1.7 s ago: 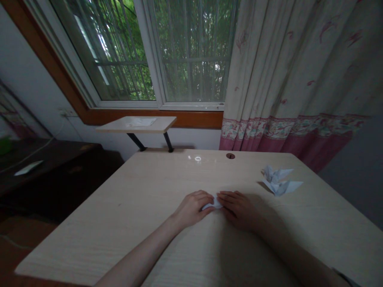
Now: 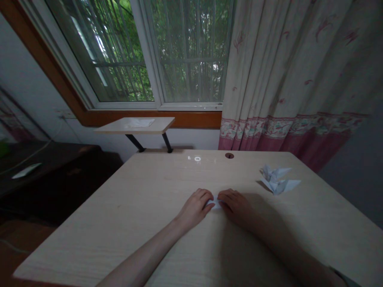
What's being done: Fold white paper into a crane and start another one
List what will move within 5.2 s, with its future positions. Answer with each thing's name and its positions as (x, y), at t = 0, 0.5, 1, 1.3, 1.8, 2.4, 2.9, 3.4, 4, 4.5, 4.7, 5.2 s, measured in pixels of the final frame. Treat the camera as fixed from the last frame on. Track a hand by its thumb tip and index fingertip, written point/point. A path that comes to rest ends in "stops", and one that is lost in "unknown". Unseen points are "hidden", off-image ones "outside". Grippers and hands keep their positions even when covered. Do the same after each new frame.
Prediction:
left hand: (214, 205)/(214, 202) (214, 204)/(214, 201) (212, 206)/(215, 202) (211, 206)/(217, 203) (211, 208)/(217, 206) (211, 202)/(216, 204) (210, 199)/(213, 201) (210, 200)/(205, 199) (212, 209)/(204, 200) (208, 202)/(208, 196) (205, 199)/(208, 194) (213, 208)/(210, 194)
right hand: (224, 202)/(218, 201) (226, 201)/(219, 201) (229, 201)/(218, 200) (229, 201)/(219, 201) (230, 205)/(217, 204) (227, 205)/(218, 205) (228, 200)/(220, 201) (227, 200)/(221, 200) (227, 200)/(221, 201) (231, 197)/(224, 198) (230, 196)/(224, 198) (229, 204)/(223, 207)

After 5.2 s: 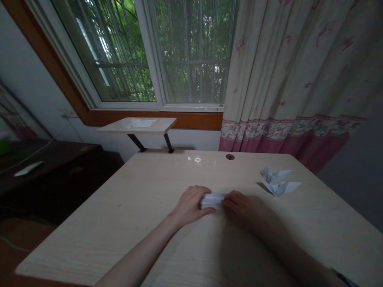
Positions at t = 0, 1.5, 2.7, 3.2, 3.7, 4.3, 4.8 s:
left hand: (213, 209)/(210, 195) (209, 207)/(214, 202) (206, 204)/(213, 198) (200, 203)/(211, 196) (201, 195)/(206, 194) (198, 194)/(203, 195) (202, 196)/(202, 200)
right hand: (229, 205)/(223, 208) (227, 209)/(215, 207) (226, 201)/(218, 198) (228, 208)/(212, 202) (223, 211)/(211, 201) (229, 203)/(217, 200) (228, 203)/(218, 202)

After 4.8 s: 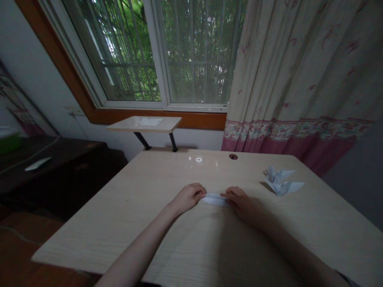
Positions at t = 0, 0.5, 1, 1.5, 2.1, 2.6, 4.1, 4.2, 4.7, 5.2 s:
folded white origami paper: (216, 199) (217, 200) (219, 201) (220, 202) (223, 215) stops
left hand: (206, 194)/(206, 198) (212, 196)/(211, 196) (218, 206)/(218, 203) (216, 203)/(219, 204) (212, 204)/(218, 203) (211, 207)/(218, 199) (213, 203)/(216, 196) (213, 203)/(216, 197) (214, 205)/(217, 201) (216, 206)/(216, 201)

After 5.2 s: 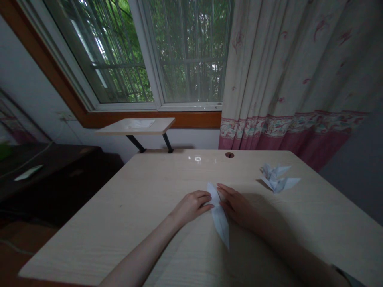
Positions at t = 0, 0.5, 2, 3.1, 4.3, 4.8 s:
folded white origami paper: (218, 214) (221, 212) (223, 190) (215, 196) (221, 215) (222, 216)
left hand: (213, 207)/(213, 202) (214, 205)/(215, 200) (210, 206)/(215, 192) (205, 201)/(213, 201) (212, 211)/(214, 200) (213, 209)/(215, 207)
right hand: (225, 202)/(217, 191) (225, 198)/(223, 203) (233, 200)/(227, 191) (225, 204)/(217, 199) (226, 207)/(219, 209) (227, 208)/(215, 206)

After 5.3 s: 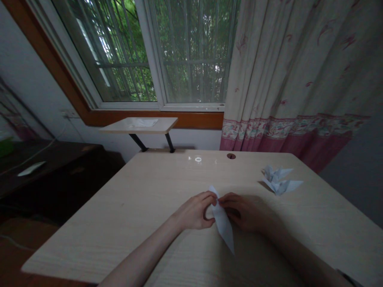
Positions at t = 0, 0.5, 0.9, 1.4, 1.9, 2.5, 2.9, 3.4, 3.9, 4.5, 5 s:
folded white origami paper: (221, 218) (220, 213) (218, 204) (216, 199) (216, 202) (215, 202) (216, 202) (217, 199) (217, 191) (216, 193) (216, 196)
left hand: (212, 220)/(219, 208) (212, 220)/(217, 213) (214, 211)/(217, 212) (214, 208)/(211, 201) (214, 208)/(215, 198) (214, 210)/(214, 204) (216, 215)/(213, 207) (217, 211)/(213, 207) (216, 203)/(213, 190) (214, 198)/(212, 202) (217, 204)/(215, 207)
right hand: (229, 213)/(218, 208) (229, 215)/(220, 212) (228, 212)/(222, 210) (224, 207)/(218, 195) (224, 206)/(216, 199) (223, 207)/(215, 198) (225, 204)/(223, 205) (223, 198)/(226, 205) (225, 194)/(226, 200) (225, 199)/(220, 202) (227, 201)/(216, 193)

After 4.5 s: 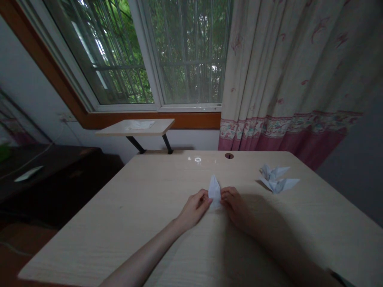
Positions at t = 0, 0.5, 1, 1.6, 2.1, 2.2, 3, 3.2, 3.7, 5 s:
folded white origami paper: (214, 194) (215, 197) (213, 197) (215, 196) (215, 196) (215, 196) (216, 199) (216, 199) (214, 201) (215, 204)
left hand: (212, 199)/(210, 202) (215, 204)/(213, 207) (212, 203)/(212, 206) (213, 201)/(214, 204) (213, 201)/(212, 198) (213, 202)/(209, 193) (212, 200)/(214, 200) (213, 202)/(215, 197) (211, 199)/(215, 200) (212, 203)/(211, 206)
right hand: (224, 199)/(219, 202) (225, 201)/(215, 194) (221, 208)/(211, 199) (221, 208)/(215, 200) (222, 206)/(219, 202) (222, 206)/(219, 203) (222, 207)/(217, 194) (221, 208)/(213, 195) (221, 207)/(210, 196) (222, 206)/(220, 208)

